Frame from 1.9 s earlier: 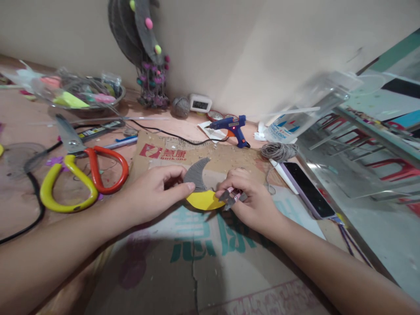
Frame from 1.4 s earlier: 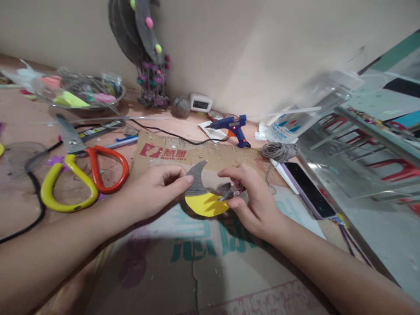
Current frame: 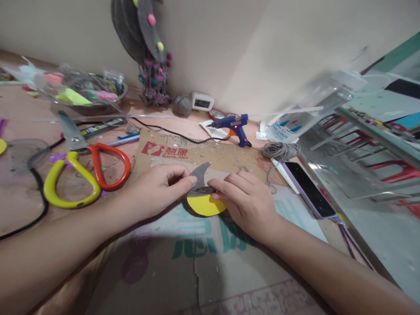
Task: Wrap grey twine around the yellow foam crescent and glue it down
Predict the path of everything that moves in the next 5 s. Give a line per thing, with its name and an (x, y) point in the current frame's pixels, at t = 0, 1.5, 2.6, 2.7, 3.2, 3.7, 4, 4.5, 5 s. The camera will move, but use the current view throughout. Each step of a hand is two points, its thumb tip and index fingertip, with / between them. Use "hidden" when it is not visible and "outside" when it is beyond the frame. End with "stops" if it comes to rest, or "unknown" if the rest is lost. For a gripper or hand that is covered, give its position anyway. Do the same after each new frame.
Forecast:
yellow foam crescent partly wrapped in twine: (201, 197) (202, 195) (203, 188) (202, 189) (200, 187) (199, 190) stops
pink thread snips: (209, 190) (221, 183) (230, 205) (230, 205) (230, 203) (229, 202) (230, 190) (210, 186) (208, 186)
left hand: (196, 179)/(181, 194) (196, 176)/(184, 192) (194, 178)/(197, 182) (191, 174)/(193, 180) (188, 162)/(193, 163) (196, 173)/(192, 190) (195, 174)/(187, 187) stops
right hand: (215, 194)/(210, 186) (224, 190)/(218, 177) (224, 197)/(219, 200) (223, 197)/(220, 200) (223, 196)/(220, 200) (222, 197)/(218, 201) (220, 197)/(216, 180) (219, 191)/(209, 177) (217, 192)/(208, 179)

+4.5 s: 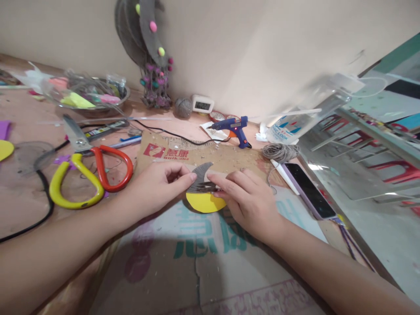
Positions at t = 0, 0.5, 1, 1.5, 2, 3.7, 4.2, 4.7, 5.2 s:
yellow foam crescent partly wrapped in twine: (200, 194) (201, 194) (201, 194) (200, 191) (199, 193) (199, 175) (203, 177) (206, 184) (202, 204)
pink thread snips: (210, 187) (208, 188) (209, 187) (235, 195) (233, 197) (218, 185) (222, 188) (228, 198) (227, 199)
right hand: (219, 192)/(210, 179) (217, 193)/(208, 180) (217, 192)/(207, 180) (221, 195)/(221, 186) (220, 194)/(214, 189) (214, 188)/(214, 190) (214, 189)/(213, 190) (226, 199)/(222, 201) (221, 205)/(214, 204)

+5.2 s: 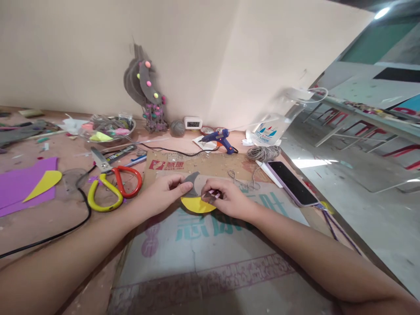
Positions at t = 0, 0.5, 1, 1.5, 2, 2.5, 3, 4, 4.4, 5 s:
pink thread snips: (212, 194) (211, 191) (205, 186) (202, 189) (201, 190) (203, 189) (200, 190) (199, 191) (199, 191) (209, 167)
right hand: (208, 199)/(202, 199) (205, 194)/(203, 197) (211, 191)/(204, 184) (208, 193)/(202, 187) (207, 194)/(202, 189) (208, 193)/(203, 187) (207, 195)/(201, 189) (206, 196)/(201, 189) (206, 196)/(201, 190) (214, 177)/(206, 175)

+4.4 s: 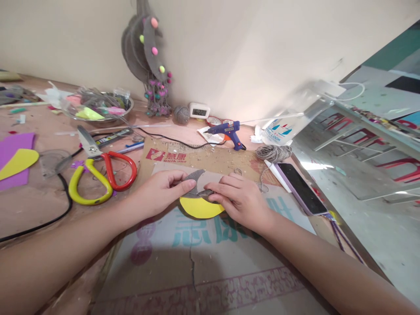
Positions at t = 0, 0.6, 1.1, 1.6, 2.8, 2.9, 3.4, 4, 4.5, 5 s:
yellow foam crescent partly wrapped in twine: (197, 200) (200, 199) (202, 200) (202, 203) (204, 192) (204, 192) (205, 194) (202, 178) (206, 187) (205, 185)
pink thread snips: (207, 192) (221, 165) stops
grey twine strand: (262, 182) (262, 182) (262, 182) (214, 191) (237, 183) (238, 185) (218, 195) (214, 201) (213, 193) (213, 193)
left hand: (196, 183)/(193, 194) (196, 180)/(198, 187) (196, 179)/(195, 189) (196, 183)/(192, 195) (194, 178)/(191, 186) (194, 179)/(191, 186) (197, 182)/(197, 185) (192, 174)/(185, 180) (194, 178)/(190, 185) (194, 176)/(189, 184)
right hand: (212, 197)/(205, 189) (223, 176)/(214, 172) (220, 191)/(201, 184) (215, 186)/(218, 192) (251, 173)/(236, 176) (246, 172)/(236, 163) (220, 195)/(219, 171) (219, 205)/(218, 206) (244, 144)/(247, 132) (229, 135)/(231, 133)

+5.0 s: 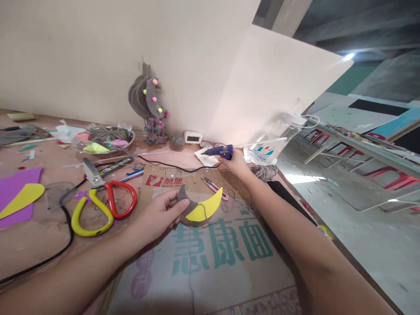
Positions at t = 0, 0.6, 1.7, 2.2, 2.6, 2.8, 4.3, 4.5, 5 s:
blue hot glue gun: (222, 152) (247, 195) (235, 212) (235, 213) (235, 213) (235, 214) (221, 154) stops
grey twine strand: (206, 214) (206, 214) (206, 214) (206, 214) (206, 214) (206, 214) (206, 214) (206, 214) (217, 208)
right hand: (219, 158)/(221, 156) (238, 203)/(234, 204) (223, 225)/(233, 217) (223, 226)/(232, 218) (222, 225)/(232, 218) (222, 225)/(231, 219) (229, 163)/(232, 157) (228, 189)/(232, 189) (225, 208)/(221, 208)

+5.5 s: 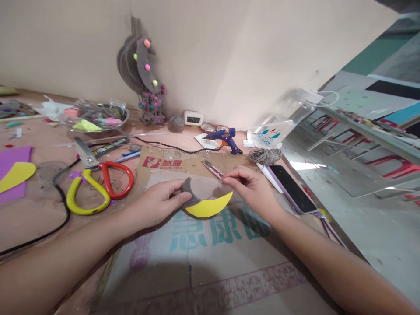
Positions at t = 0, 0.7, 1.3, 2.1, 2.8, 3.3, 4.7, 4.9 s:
yellow foam crescent partly wrapped in twine: (202, 207) (204, 200) (195, 194) (196, 200) (195, 198) (196, 198) (188, 198) (188, 199)
blue hot glue gun: (224, 136) (224, 136) (224, 136) (224, 136) (224, 132) (230, 128) (224, 202) (224, 203)
grey twine strand: (220, 181) (228, 184) (201, 202) (203, 212) (196, 212) stops
left hand: (193, 194)/(200, 192) (190, 190)/(189, 198) (188, 181)/(187, 174) (189, 184)/(187, 190) (186, 177)/(182, 186) (187, 178)/(184, 187) (184, 182)/(177, 190) (184, 183)/(177, 190)
right hand: (224, 179)/(223, 181) (241, 171)/(230, 169) (207, 222)/(205, 216) (208, 198)/(208, 205) (227, 140)/(231, 130) (226, 139)/(230, 135) (213, 213)/(223, 207) (213, 214)/(223, 208)

